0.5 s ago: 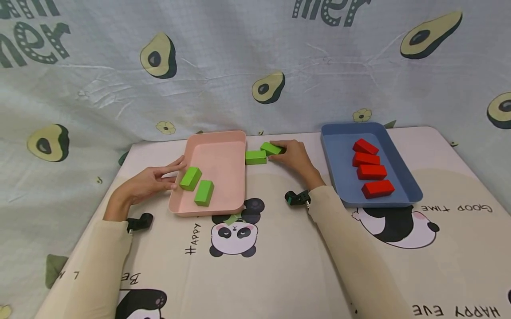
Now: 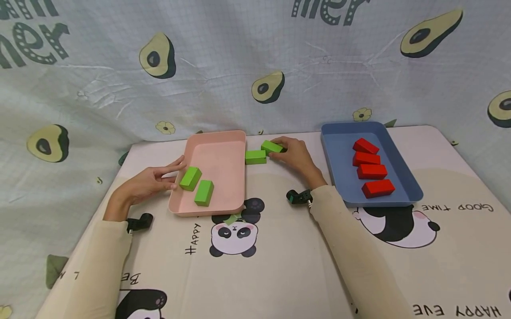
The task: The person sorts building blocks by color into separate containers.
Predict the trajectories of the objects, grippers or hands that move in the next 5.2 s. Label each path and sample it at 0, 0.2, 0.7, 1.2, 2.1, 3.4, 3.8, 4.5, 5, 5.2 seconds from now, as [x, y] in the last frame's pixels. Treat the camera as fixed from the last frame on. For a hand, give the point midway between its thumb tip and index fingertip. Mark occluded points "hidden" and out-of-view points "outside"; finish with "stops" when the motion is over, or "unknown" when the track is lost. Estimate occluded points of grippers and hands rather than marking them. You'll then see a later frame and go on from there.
green block: [272, 148] [273, 146] [267, 140] [261, 139] [256, 149] [252, 152] [247, 153] [244, 154] [240, 156] [236, 157]
right hand: [268, 148] [269, 146] [262, 139] [257, 140] [253, 150] [249, 152] [245, 154] [242, 155] [237, 156] [234, 158]

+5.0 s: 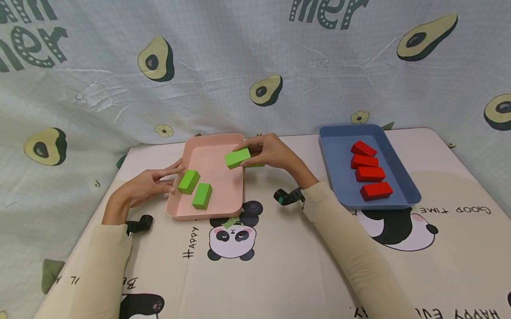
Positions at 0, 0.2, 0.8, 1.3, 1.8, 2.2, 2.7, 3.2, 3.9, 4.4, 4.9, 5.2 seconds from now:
green block: [238, 159] [235, 159] [231, 159] [228, 159] [221, 160] [216, 156] [213, 157] [209, 161] [204, 164] [202, 161] stops
right hand: [236, 159] [233, 160] [229, 160] [225, 161] [219, 160] [212, 155] [211, 156] [206, 160] [203, 162] [202, 159] [200, 160] [199, 156]

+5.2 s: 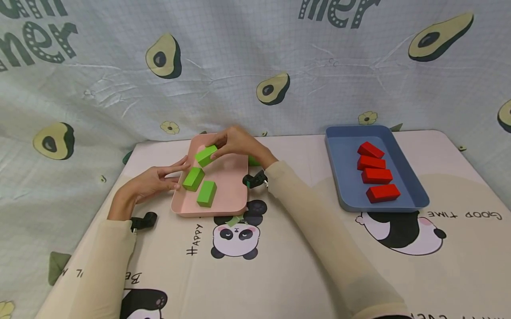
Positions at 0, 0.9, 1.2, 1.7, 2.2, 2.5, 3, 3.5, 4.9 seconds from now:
right hand: [205, 153] [203, 153] [204, 152] [206, 152] [208, 158] [207, 159] [213, 156] [239, 160] [260, 156]

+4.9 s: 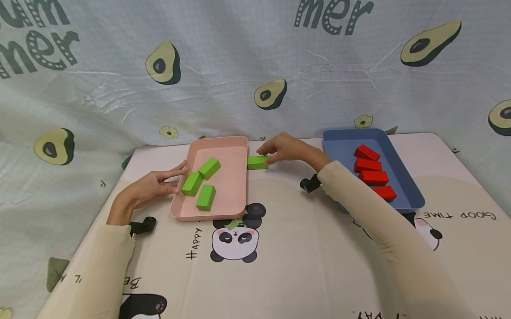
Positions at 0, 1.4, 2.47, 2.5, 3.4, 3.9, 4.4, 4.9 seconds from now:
green block: [257, 162] [258, 161] [253, 146] [253, 146] [247, 151] [243, 154] [240, 154] [237, 156]
right hand: [258, 160] [255, 163] [245, 148] [245, 148] [239, 152] [236, 155] [234, 156] [231, 157]

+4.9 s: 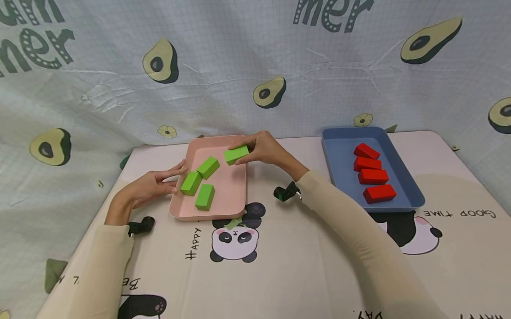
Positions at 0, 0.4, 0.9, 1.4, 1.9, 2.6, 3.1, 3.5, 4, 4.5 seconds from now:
green block: [236, 155] [234, 156] [229, 158] [225, 160] [224, 162] [224, 166] [224, 166] [224, 167] [221, 169] [215, 171]
right hand: [230, 157] [228, 158] [223, 160] [218, 163] [218, 164] [219, 168] [219, 170] [219, 170] [217, 172] [213, 173]

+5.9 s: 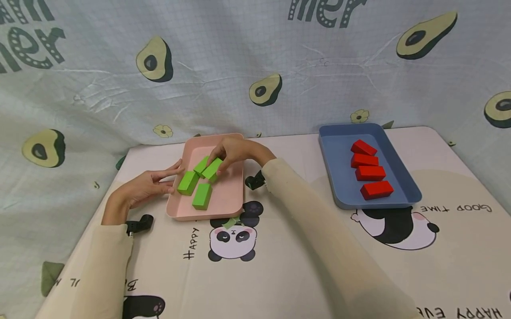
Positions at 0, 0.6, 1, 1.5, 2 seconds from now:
right hand: [210, 170] [211, 169] [211, 170] [208, 172] [223, 159]

